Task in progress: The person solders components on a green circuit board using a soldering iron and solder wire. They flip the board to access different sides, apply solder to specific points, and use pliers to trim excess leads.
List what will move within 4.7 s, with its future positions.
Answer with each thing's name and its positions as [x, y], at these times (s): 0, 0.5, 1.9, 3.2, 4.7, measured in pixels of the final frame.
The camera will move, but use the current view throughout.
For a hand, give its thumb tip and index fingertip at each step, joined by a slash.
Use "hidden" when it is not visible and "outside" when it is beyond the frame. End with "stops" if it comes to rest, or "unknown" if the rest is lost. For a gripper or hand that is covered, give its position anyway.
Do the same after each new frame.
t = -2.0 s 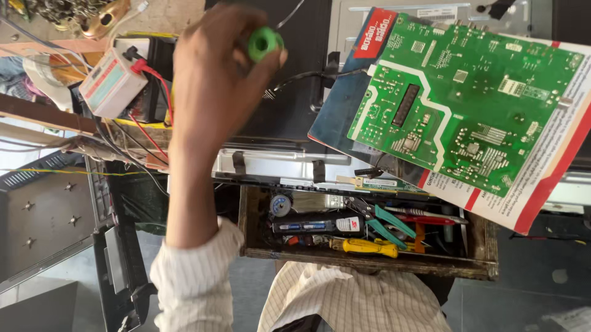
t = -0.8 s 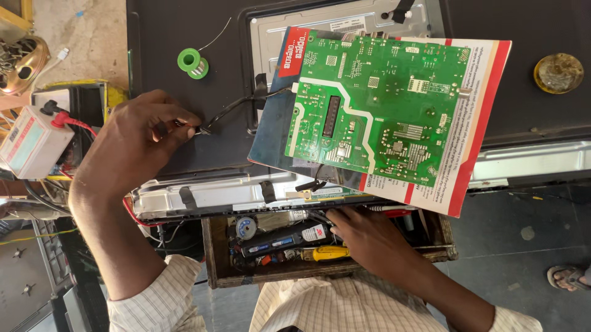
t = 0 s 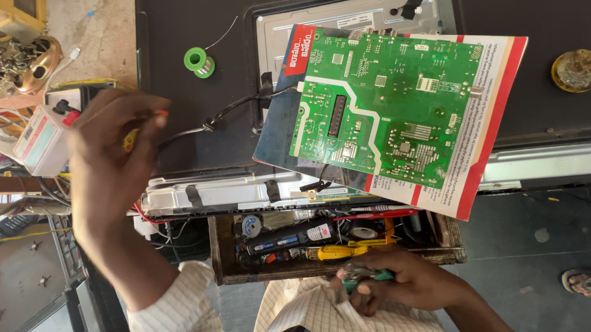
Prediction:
small orange capacitor: [162, 113] [350, 248] [320, 249] [308, 229] [308, 229]
teal-handled wire cutter pliers: [362, 276] [382, 240] [358, 260] [345, 233] [327, 234]
left hand: [166, 124]/[166, 111] [346, 256]/[344, 244] [317, 257]/[323, 244] [309, 239]/[310, 221] [308, 237]/[309, 220]
right hand: [362, 288]/[342, 269] [360, 256]/[359, 239] [362, 284]/[347, 271] [362, 244]/[358, 226] [351, 242]/[339, 223]

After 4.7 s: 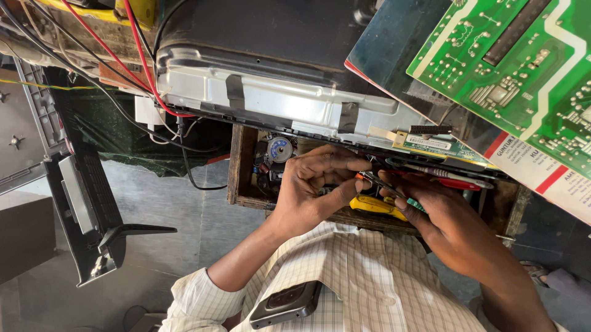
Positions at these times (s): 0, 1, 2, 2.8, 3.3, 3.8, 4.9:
small orange capacitor: [359, 176] [360, 176] [359, 177] [373, 192] [378, 194] [374, 193] [350, 188]
teal-handled wire cutter pliers: [395, 193] [394, 193] [391, 194] [437, 214] [432, 216] [438, 205] [406, 214]
left hand: [359, 185]/[367, 166] [359, 185]/[367, 168] [359, 186]/[366, 171] [365, 198]/[375, 182] [372, 201]/[382, 187] [369, 199]/[376, 190] [357, 198]/[351, 184]
right hand: [398, 206]/[387, 179] [395, 205]/[384, 179] [396, 207]/[391, 180] [388, 202]/[405, 193] [384, 199]/[405, 190] [386, 199]/[407, 186] [425, 234]/[397, 179]

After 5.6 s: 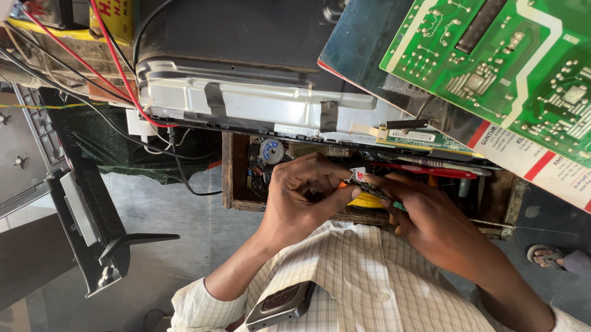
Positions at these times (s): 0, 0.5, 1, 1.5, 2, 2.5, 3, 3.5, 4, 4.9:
small orange capacitor: [344, 184] [343, 182] [342, 182] [342, 181] [340, 181] [343, 174] [361, 184] [377, 192] [379, 197] hidden
teal-handled wire cutter pliers: [380, 195] [379, 194] [377, 194] [378, 194] [375, 193] [385, 198] [401, 205] stops
left hand: [353, 192]/[350, 178] [352, 189]/[349, 173] [352, 189]/[347, 176] [352, 189]/[347, 175] [351, 189]/[347, 176] [341, 183]/[345, 166] [356, 188]/[364, 170] [369, 197]/[375, 187] [372, 201]/[380, 189] [411, 255]/[415, 229]
right hand: [390, 217]/[374, 177] [384, 214]/[369, 175] [378, 208]/[368, 179] [377, 206]/[372, 179] [373, 203]/[368, 185] [383, 215]/[399, 174] [383, 210]/[389, 185] [377, 199]/[381, 191] [384, 204]/[386, 196] [572, 286]/outside

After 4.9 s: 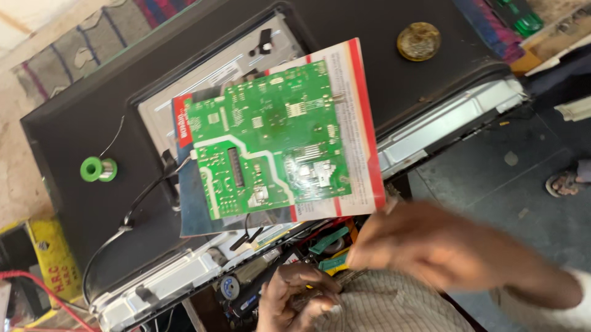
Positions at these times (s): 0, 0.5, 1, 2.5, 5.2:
green circuit board: [266, 140] [266, 140] [266, 140] [269, 144] [210, 94]
left hand: [329, 297]/[315, 278] [307, 292]/[302, 286] [302, 292]/[297, 283] [228, 169]/[225, 125] [142, 214]/[125, 204]

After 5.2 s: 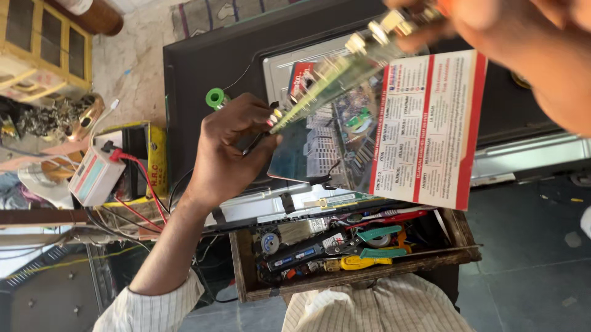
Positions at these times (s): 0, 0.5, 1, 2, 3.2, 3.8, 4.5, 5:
small orange capacitor: hidden [452, 133] [474, 166] [444, 134] [428, 127] [425, 126] [417, 127] [420, 129]
green circuit board: [349, 70] [377, 102] [382, 138] [380, 126] stops
left hand: [274, 137]/[271, 122] [288, 156]/[292, 148] [310, 175]/[329, 162] [349, 230]/[342, 224] [351, 231]/[351, 225] [365, 224]/[366, 210] [379, 217]/[380, 207] [392, 205]/[398, 184]

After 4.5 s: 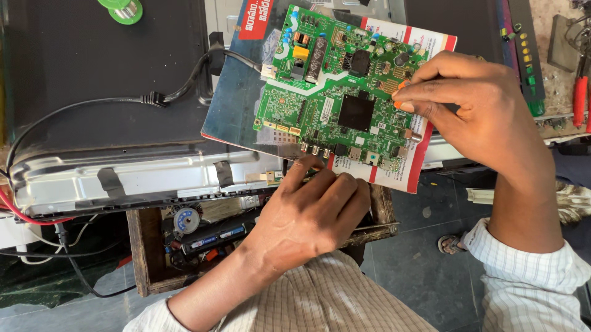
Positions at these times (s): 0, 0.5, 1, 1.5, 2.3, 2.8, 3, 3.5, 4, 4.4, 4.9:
small orange capacitor: [398, 104] [400, 106] [405, 110] [413, 113] hidden hidden hidden hidden hidden hidden [440, 95]
left hand: [349, 200]/[353, 190] [368, 189]/[381, 167] [382, 160]/[403, 132] [398, 154]/[420, 130] [396, 150]/[458, 113] [397, 160]/[477, 102] [400, 162]/[479, 101] [400, 160]/[483, 100] [402, 162]/[484, 99] [404, 159]/[487, 98] [405, 158]/[485, 104]
right hand: [412, 108]/[401, 97] [410, 109]/[405, 97] [418, 112]/[408, 103] [430, 116]/[417, 105] [437, 118]/[434, 106] [441, 115]/[438, 100] [442, 113]/[438, 98] [441, 109]/[437, 93] [440, 110]/[436, 94] [441, 112]/[435, 93] [438, 112]/[443, 88]

